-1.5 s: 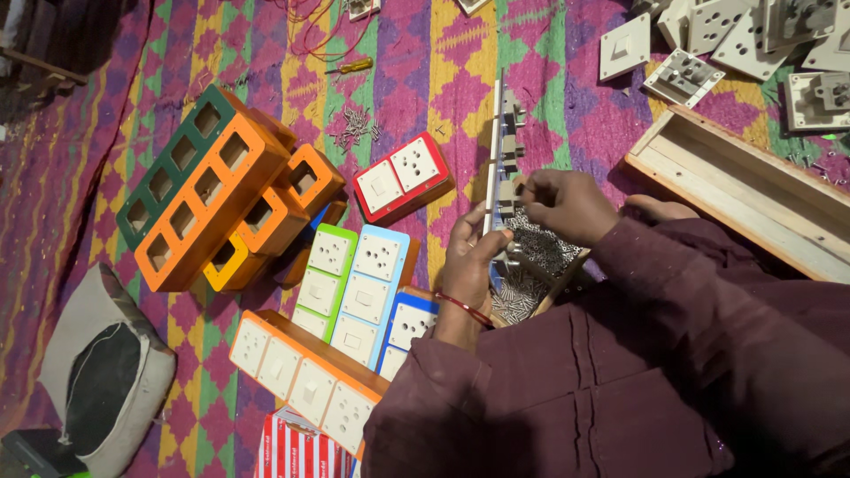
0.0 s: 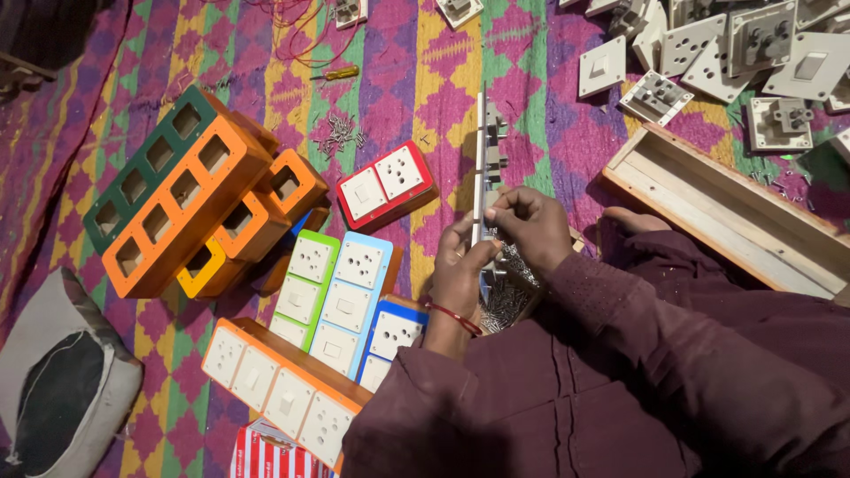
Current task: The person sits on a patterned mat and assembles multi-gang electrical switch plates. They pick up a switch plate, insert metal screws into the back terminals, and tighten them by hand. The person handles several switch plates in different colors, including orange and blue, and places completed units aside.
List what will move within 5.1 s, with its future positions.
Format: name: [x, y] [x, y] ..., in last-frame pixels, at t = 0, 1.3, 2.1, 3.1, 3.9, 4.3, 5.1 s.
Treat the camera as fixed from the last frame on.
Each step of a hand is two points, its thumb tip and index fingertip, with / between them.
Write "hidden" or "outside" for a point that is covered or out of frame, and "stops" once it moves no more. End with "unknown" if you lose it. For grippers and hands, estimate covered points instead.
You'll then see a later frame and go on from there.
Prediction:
right hand: [490, 214]/[495, 213] [502, 219]/[492, 202] [513, 231]/[491, 210] [504, 235]/[485, 203] [500, 206]/[502, 204] [497, 215]/[497, 210] [502, 225]/[499, 217]

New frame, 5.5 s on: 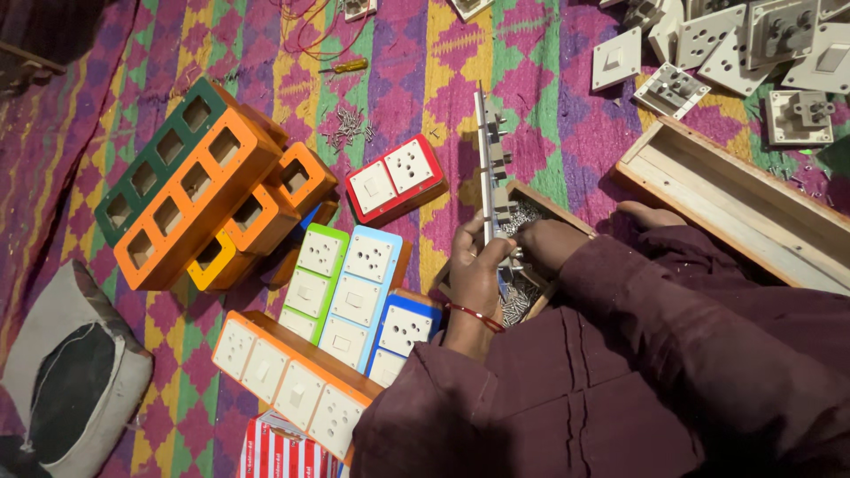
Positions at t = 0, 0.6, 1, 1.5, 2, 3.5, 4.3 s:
right hand: [529, 257]/[519, 249] [507, 217]/[502, 207] [506, 218]/[499, 204] [502, 216]/[498, 203] [499, 213]/[505, 213] [515, 227]/[507, 215] [530, 243]/[528, 238]

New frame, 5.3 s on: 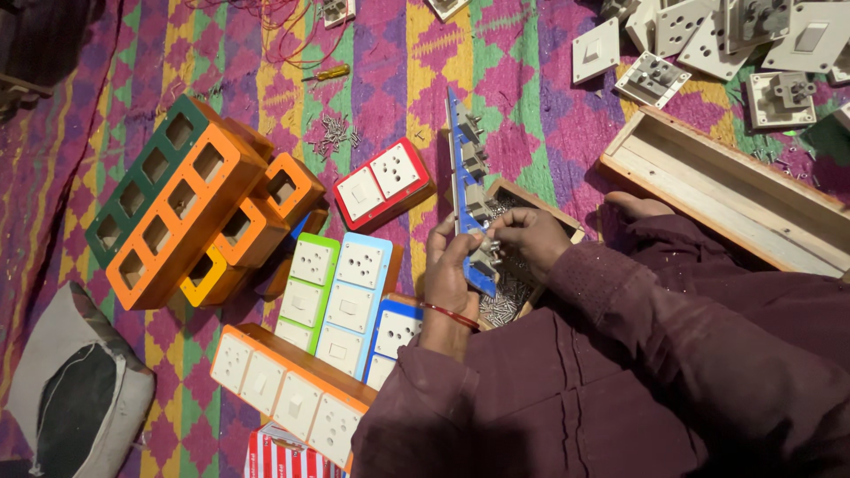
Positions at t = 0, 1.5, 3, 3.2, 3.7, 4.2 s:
blue multi-gang switch plate: [466, 191] [466, 187] [492, 183] [500, 182] [477, 175] [474, 174]
left hand: [472, 235]/[460, 216] [472, 235]/[460, 214] [481, 266]/[463, 224] [474, 261]/[463, 222] [446, 238]/[439, 209] [455, 235]/[446, 205]
right hand: [494, 232]/[492, 231] [504, 245]/[493, 236] [498, 215]/[489, 192] [518, 226]/[508, 207] [511, 268]/[509, 263] [493, 219]/[491, 218]

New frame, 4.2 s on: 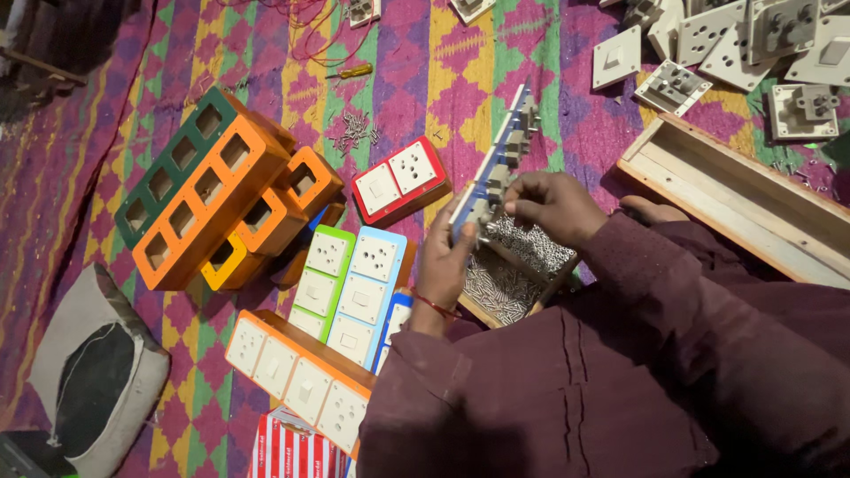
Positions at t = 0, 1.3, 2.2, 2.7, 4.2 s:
left hand: [473, 224]/[465, 195] [490, 226]/[484, 196] [492, 227]/[482, 193] [495, 233]/[483, 196] [481, 231]/[445, 212]
right hand: [510, 211]/[509, 210] [506, 201]/[499, 197] [525, 203]/[508, 194] [531, 231]/[521, 223] [520, 255]/[510, 248]

